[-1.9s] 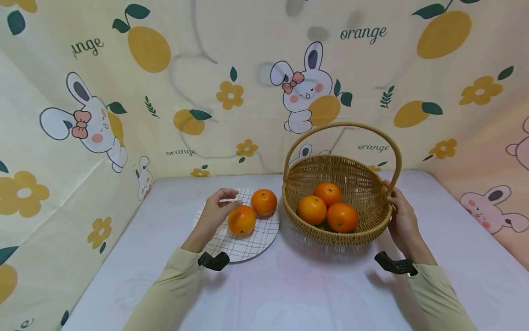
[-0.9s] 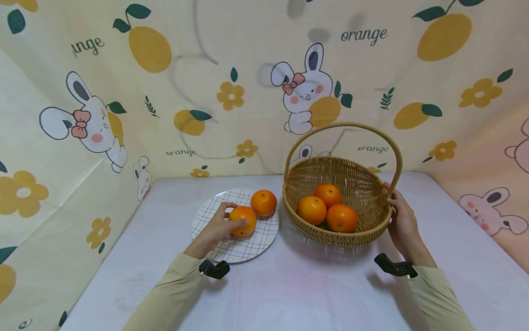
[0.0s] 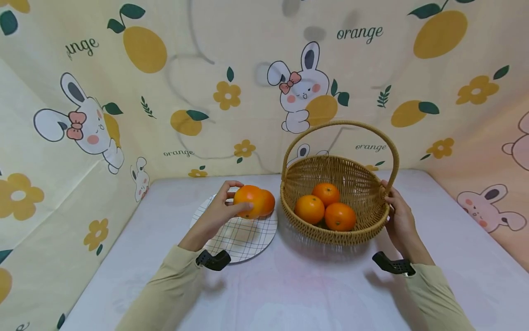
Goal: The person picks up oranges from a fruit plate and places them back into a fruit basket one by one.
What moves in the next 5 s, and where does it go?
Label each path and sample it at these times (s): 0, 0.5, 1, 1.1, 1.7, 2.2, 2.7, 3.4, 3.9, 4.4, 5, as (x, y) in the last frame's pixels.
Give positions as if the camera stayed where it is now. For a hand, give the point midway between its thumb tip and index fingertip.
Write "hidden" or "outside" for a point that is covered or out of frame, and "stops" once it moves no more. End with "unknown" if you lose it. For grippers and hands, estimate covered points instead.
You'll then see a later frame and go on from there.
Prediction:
orange: (249, 201) (271, 186) (298, 179) (302, 178) (330, 171) (341, 166) (353, 177) (354, 191) (357, 193) stops
left hand: (253, 196) (275, 178) (303, 171) (308, 169) (338, 162) (349, 157) (360, 169) (363, 185) (366, 188) (360, 187) (363, 174)

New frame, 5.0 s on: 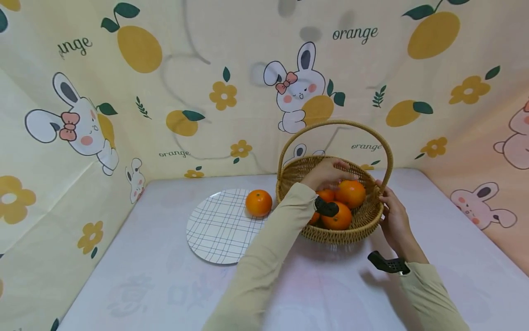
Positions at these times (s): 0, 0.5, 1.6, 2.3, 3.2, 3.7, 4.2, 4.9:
orange: (259, 203) (259, 203) (259, 203) (259, 203) (258, 203) (255, 193) (271, 182) (328, 171)
left hand: (359, 174) (356, 168) (286, 153) (260, 185) (263, 198) (260, 187) (277, 175) (335, 164)

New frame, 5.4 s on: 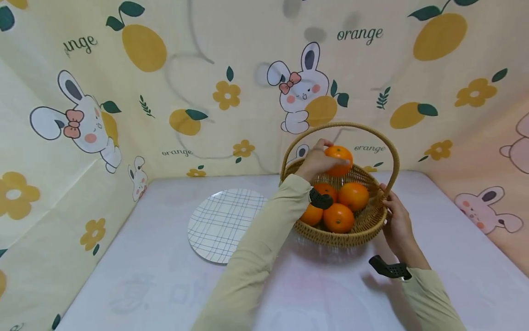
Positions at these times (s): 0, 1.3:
left hand: (346, 154) (344, 165)

